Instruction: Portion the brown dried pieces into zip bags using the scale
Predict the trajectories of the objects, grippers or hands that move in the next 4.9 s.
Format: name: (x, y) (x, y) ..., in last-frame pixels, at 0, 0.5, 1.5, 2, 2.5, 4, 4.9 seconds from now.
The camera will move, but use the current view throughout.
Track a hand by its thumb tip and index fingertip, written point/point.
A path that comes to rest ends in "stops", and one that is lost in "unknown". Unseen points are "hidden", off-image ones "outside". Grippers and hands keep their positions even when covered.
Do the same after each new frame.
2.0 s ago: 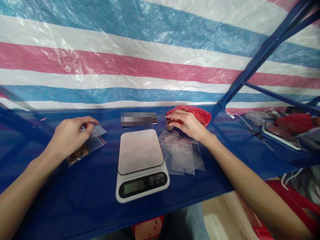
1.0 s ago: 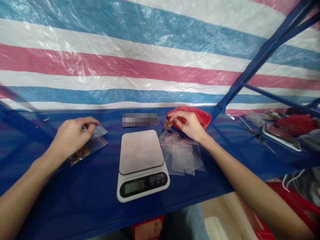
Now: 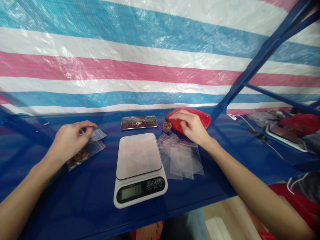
small clear plastic cup: (167, 127) (167, 127) (167, 127) (167, 127) (168, 127) (143, 147) (143, 147)
left hand: (93, 129)/(97, 129) (94, 128)/(100, 128) (94, 129)/(103, 129) (94, 129)/(103, 129) (95, 130)/(103, 129) (94, 131)/(102, 130) (99, 131)/(107, 130)
right hand: (184, 122)/(169, 120) (177, 119)/(173, 114) (172, 198)/(163, 201) (171, 195)/(164, 200) (166, 130)/(164, 113) (175, 121)/(172, 123) (169, 141)/(163, 138)

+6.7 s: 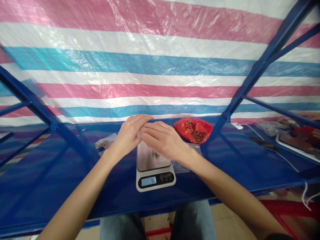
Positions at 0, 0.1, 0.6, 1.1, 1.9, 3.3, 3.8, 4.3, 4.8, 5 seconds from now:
small clear plastic cup: (156, 149) (156, 149) (156, 149) (156, 149) (158, 145) (145, 139) (171, 117) (171, 130) hidden hidden
clear zip bag: hidden hidden hidden (134, 143) (136, 141) (140, 141) (131, 139) (132, 138) (144, 142) (151, 144)
left hand: (146, 130)/(154, 119) (142, 134)/(150, 126) (144, 145)/(151, 138) (138, 141)/(144, 134) (139, 136)/(140, 137) (141, 141)/(143, 137) (138, 129)/(139, 129) (139, 127)/(134, 131) (145, 128)/(143, 135) (151, 130)/(148, 137)
right hand: (145, 136)/(141, 136) (142, 144)/(139, 139) (132, 174)/(137, 152) (155, 144)/(146, 141) (156, 156)/(154, 146) (142, 141)/(136, 134) (173, 111)/(167, 117) (169, 131)/(171, 131) (158, 132)/(159, 137) (156, 131)/(159, 140)

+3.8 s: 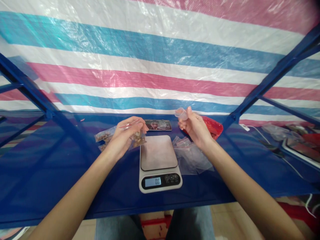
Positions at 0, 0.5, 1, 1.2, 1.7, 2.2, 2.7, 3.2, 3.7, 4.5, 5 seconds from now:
small clear plastic cup: (181, 114) (177, 127) hidden hidden hidden hidden hidden (181, 133) stops
clear zip bag: (136, 136) (139, 135) (152, 140) (159, 143) (164, 145) (164, 150) (161, 147) (118, 118) (114, 136) (111, 142) (112, 141)
left hand: (145, 124)/(145, 125) (146, 123)/(139, 126) (153, 125)/(149, 132) (160, 127)/(155, 135) (159, 131)/(157, 138) (167, 137)/(162, 143) (159, 134)/(158, 138) (117, 104)/(116, 113) (117, 120)/(110, 130) (113, 120)/(113, 122) (111, 119)/(113, 120)
right hand: (186, 108)/(176, 113) (176, 128)/(178, 129) (166, 130)/(166, 135) (166, 129)/(167, 139) (170, 129)/(171, 138) (164, 133)/(165, 141) (166, 134)/(167, 140) (196, 115)/(194, 121) (195, 130)/(190, 126) (197, 131)/(191, 128) (197, 126)/(194, 128)

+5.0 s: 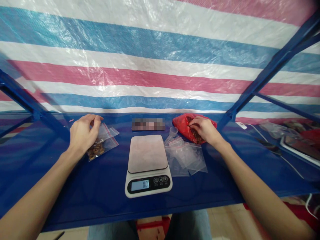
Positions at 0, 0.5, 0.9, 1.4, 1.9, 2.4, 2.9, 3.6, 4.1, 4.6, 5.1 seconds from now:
right hand: (192, 125)/(188, 127) (183, 118)/(184, 117) (171, 124)/(172, 123) (171, 124)/(173, 122) (172, 125)/(173, 123) (173, 125)/(173, 123) (174, 127)/(174, 127) (175, 121)/(175, 123) (194, 122)/(194, 123) (200, 132)/(195, 129) (195, 132)/(193, 133)

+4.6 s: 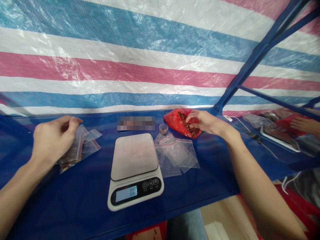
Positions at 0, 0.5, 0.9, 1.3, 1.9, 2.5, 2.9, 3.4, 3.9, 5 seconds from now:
red plastic bag of brown dried pieces: (183, 123) (183, 123) (183, 123) (183, 123) (183, 123) (182, 126) (185, 125) (187, 132) stops
left hand: (77, 121)/(80, 122) (75, 121)/(81, 122) (70, 108)/(78, 110) (72, 115)/(77, 118) (76, 118)/(82, 120) (77, 119)/(83, 121) (75, 119)/(82, 121) (78, 120)/(84, 123) (81, 121)/(87, 124) (82, 121)/(89, 124)
right hand: (190, 127)/(186, 124) (186, 127)/(184, 129) (184, 117)/(181, 117) (165, 125)/(164, 119) (161, 127)/(162, 122) (191, 135)/(191, 133) (199, 124)/(196, 127) (182, 123)/(176, 123) (180, 116)/(177, 117) (159, 129)/(157, 130)

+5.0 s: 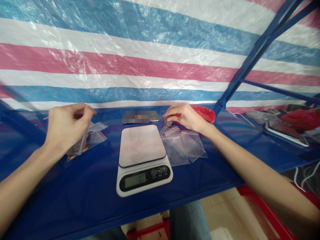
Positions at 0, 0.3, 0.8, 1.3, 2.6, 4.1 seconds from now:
left hand: (89, 110)/(95, 115) (89, 110)/(94, 115) (90, 111)/(94, 115) (91, 111)/(95, 117) (93, 114)/(97, 119) (98, 115)/(102, 120)
right hand: (165, 119)/(163, 121) (165, 118)/(163, 119) (166, 117)/(161, 116) (156, 124)/(157, 129) (188, 107)/(182, 110) (168, 114)/(167, 114)

